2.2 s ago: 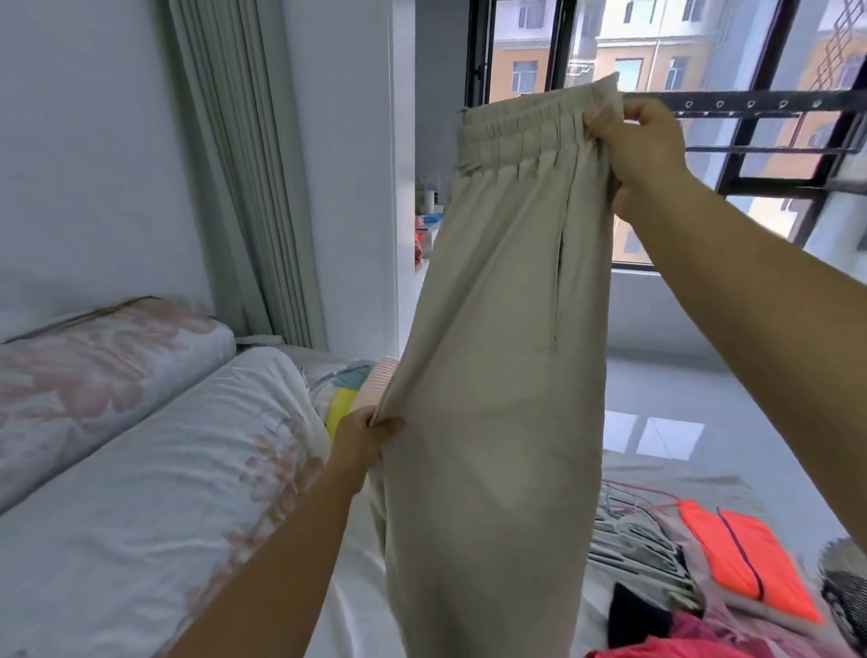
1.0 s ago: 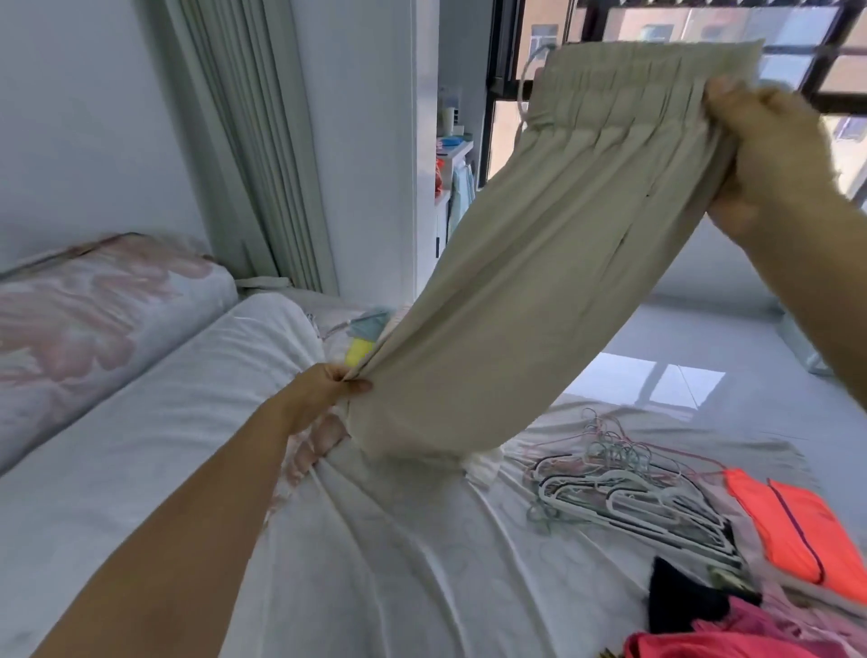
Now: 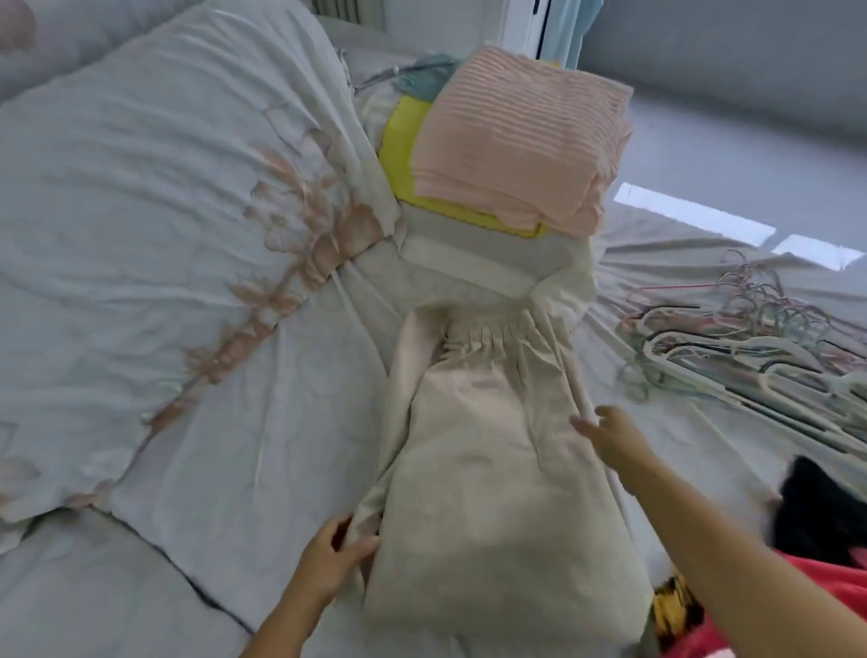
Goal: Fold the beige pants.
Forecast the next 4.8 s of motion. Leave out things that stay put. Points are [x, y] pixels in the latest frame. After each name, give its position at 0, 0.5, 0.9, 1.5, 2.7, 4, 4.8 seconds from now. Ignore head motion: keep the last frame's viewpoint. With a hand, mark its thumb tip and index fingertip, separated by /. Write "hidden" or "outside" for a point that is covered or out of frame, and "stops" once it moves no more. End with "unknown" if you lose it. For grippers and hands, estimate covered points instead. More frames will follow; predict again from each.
beige pants: [494, 488] [493, 485] [504, 560] [490, 407] [565, 433] outside outside
red jacket with white stripes: [820, 586] [820, 586] [820, 586] [820, 586] [820, 586] [820, 586] outside
left hand: [381, 544]/[367, 523] [419, 536]/[394, 528] [387, 621]/[370, 601] [372, 366]/[383, 370] [498, 409]/[498, 421] outside outside
right hand: [572, 415]/[596, 412] [583, 543]/[592, 561] [617, 624]/[615, 610] [594, 377]/[580, 376] [641, 426]/[634, 431] outside outside

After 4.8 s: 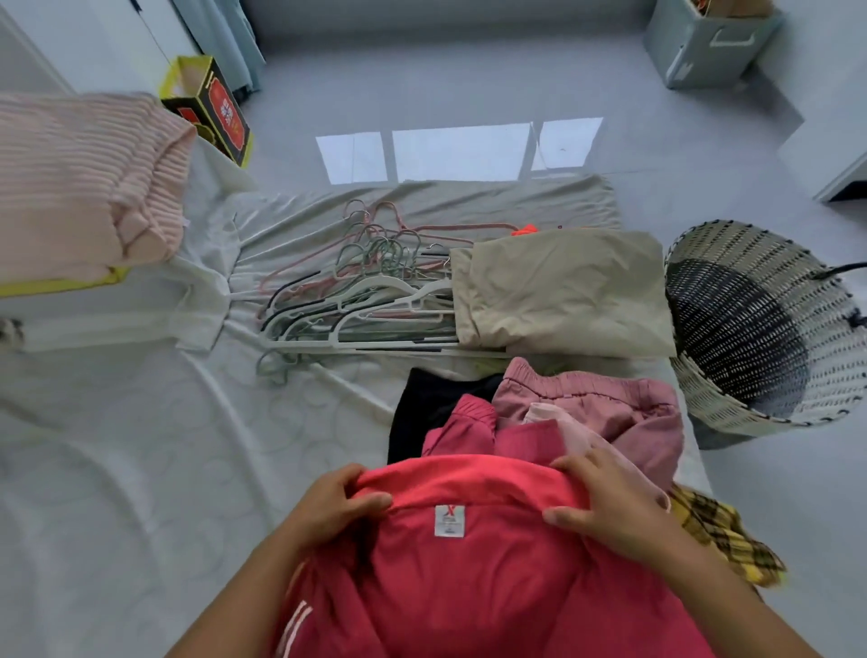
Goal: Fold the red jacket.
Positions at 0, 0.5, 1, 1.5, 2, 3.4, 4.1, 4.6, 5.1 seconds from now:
red jacket with white stripes: [474, 577] [461, 616] outside outside outside outside hidden outside outside
left hand: [395, 500]/[369, 499] [358, 390]/[338, 336] outside outside outside [108, 645]/[133, 634] unknown
right hand: [535, 516]/[542, 478] [519, 389]/[549, 352] outside outside outside outside unknown

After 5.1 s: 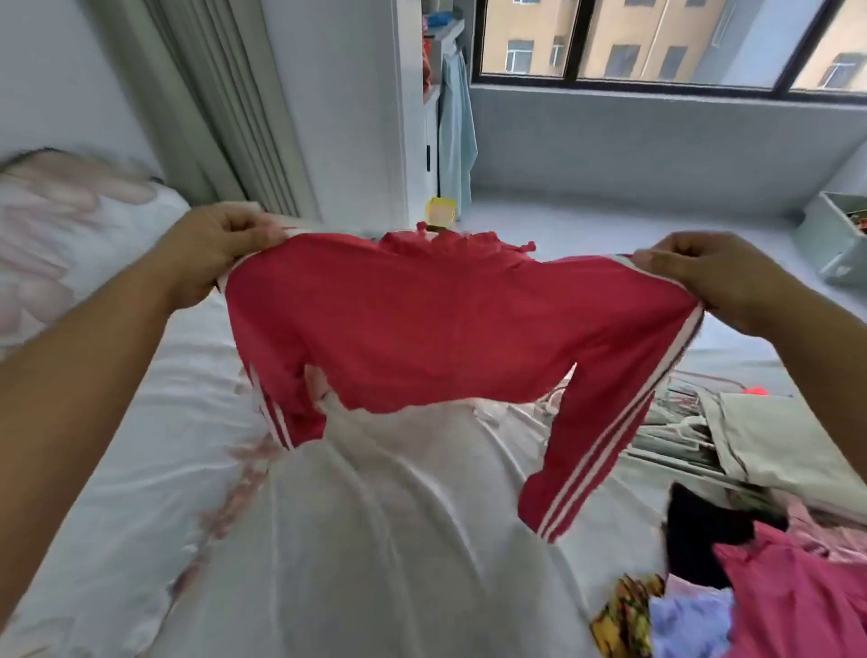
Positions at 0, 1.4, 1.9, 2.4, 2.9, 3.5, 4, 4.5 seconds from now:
red jacket with white stripes: [454, 332] [429, 543] [428, 540] [431, 548] [432, 540] [443, 538] [439, 536] [420, 529]
left hand: [286, 232]/[288, 238] [354, 578]/[364, 553] [394, 575]/[399, 547] [411, 593]/[405, 566] [407, 566]/[397, 548] [413, 553]/[403, 533] [292, 537]/[263, 538] [355, 501]/[349, 479]
right hand: [626, 250]/[636, 276] [507, 594]/[501, 577] [437, 579]/[432, 551] [442, 574]/[448, 550] [451, 534]/[453, 516] [477, 489]/[488, 464] [417, 575]/[417, 550] [430, 516]/[426, 517]

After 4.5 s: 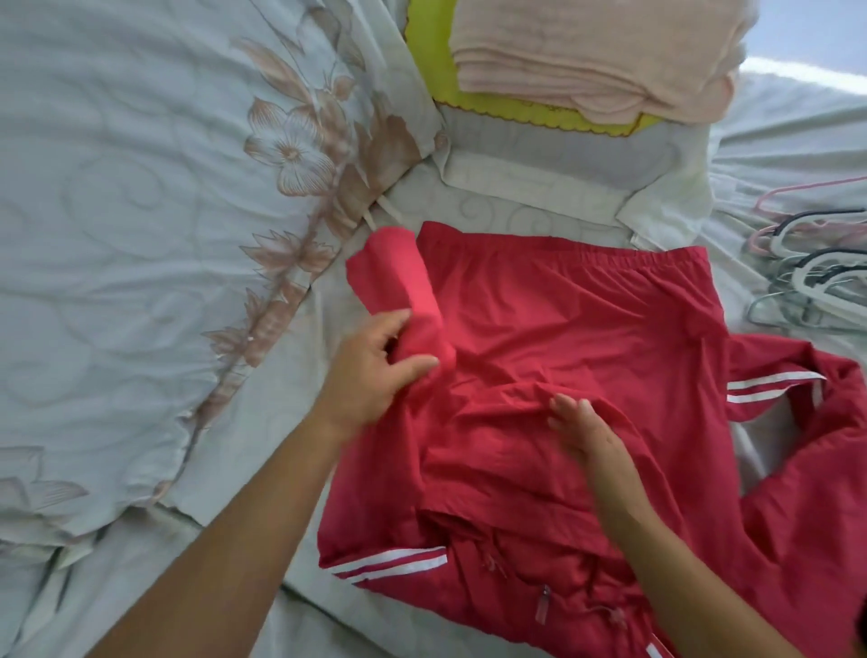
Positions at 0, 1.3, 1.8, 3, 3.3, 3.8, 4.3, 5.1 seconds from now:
red jacket with white stripes: [555, 421] [564, 452] [572, 453] [653, 448] [656, 440] hidden hidden [617, 433]
left hand: [443, 356]/[432, 317] [423, 583]/[412, 538] [424, 622]/[418, 564] [575, 339]/[558, 283] [570, 351]/[531, 331] unknown
right hand: [570, 398]/[547, 392] [660, 366]/[706, 374] [745, 474]/[745, 450] [813, 425]/[793, 419] [816, 416]/[832, 422] unknown

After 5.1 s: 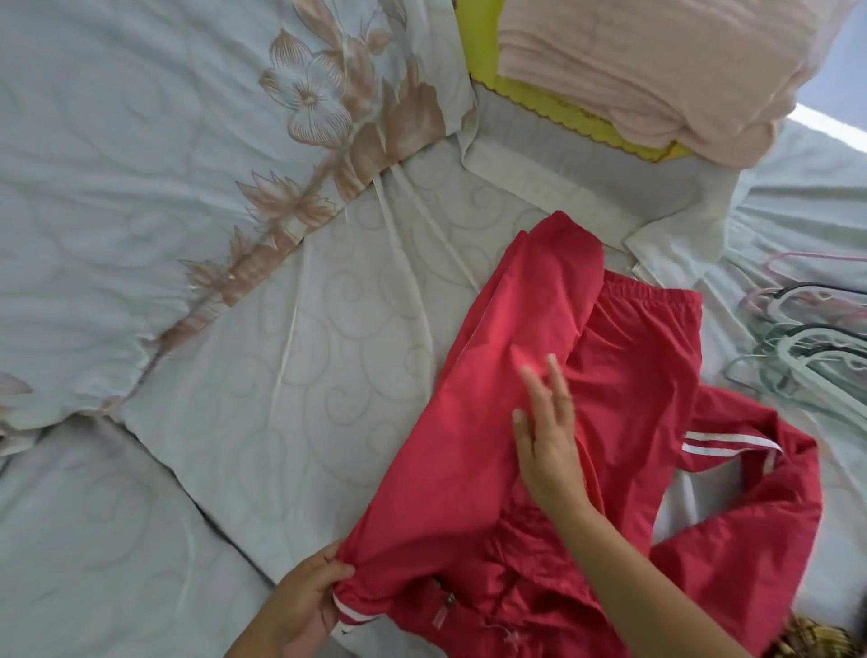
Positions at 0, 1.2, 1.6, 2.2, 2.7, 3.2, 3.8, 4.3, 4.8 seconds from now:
red jacket with white stripes: [562, 454] [557, 463] [560, 473] [536, 464] [505, 445] [502, 443] [495, 454] stops
left hand: [375, 599]/[387, 549] [598, 579]/[610, 559] [599, 574]/[593, 543] [479, 524]/[477, 484] [425, 488]/[424, 456] [376, 389]/[389, 413] [405, 354]/[406, 366] [282, 268]/[297, 264] unknown
right hand: [517, 406]/[524, 368] [671, 370]/[671, 378] [749, 485]/[805, 487] [697, 370]/[697, 389] [585, 314]/[581, 298] [479, 567]/[455, 541] [400, 611]/[405, 554] [457, 549]/[441, 538] [450, 567]/[433, 557]

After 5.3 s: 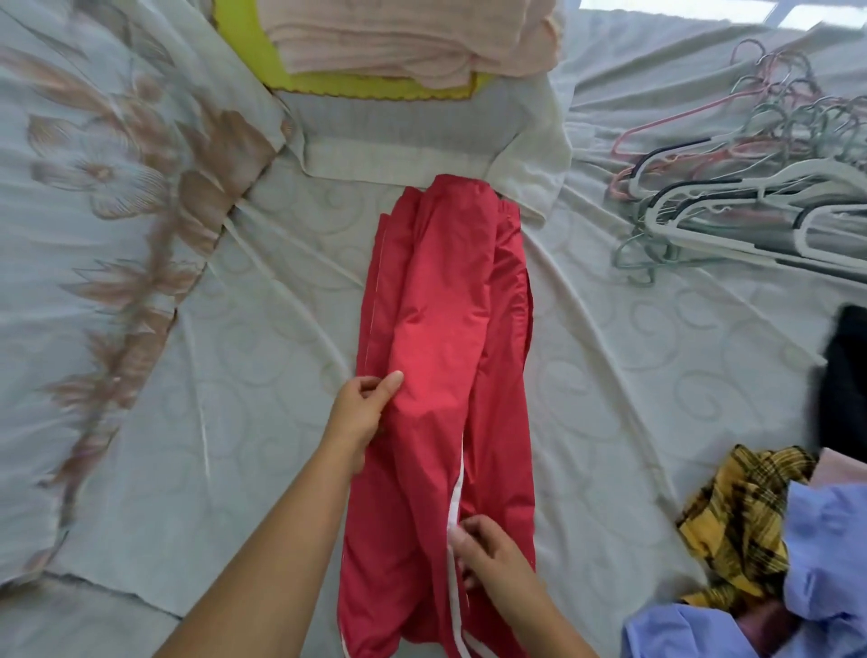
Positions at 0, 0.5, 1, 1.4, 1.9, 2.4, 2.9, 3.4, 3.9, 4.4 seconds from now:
red jacket with white stripes: [440, 421] [439, 413] [440, 408] [448, 401] [442, 388] [447, 382] [444, 417] [449, 459] [452, 316] [465, 353]
left hand: [403, 374]/[393, 384] [397, 373]/[407, 374] [410, 384]/[417, 390] [414, 391]/[407, 394] [489, 458]/[474, 407] [486, 452]/[474, 404] [390, 471]/[371, 465] [375, 630]/[383, 549] [325, 283]/[345, 295] [407, 407]/[395, 400]
right hand: [446, 523]/[443, 538] [456, 431]/[447, 437] [489, 332]/[472, 362] [480, 279]/[495, 278] [491, 188]/[495, 182] [448, 276]/[455, 240] [479, 459]/[525, 450] [503, 550]/[536, 460] [554, 305]/[544, 337] [529, 399]/[539, 406]

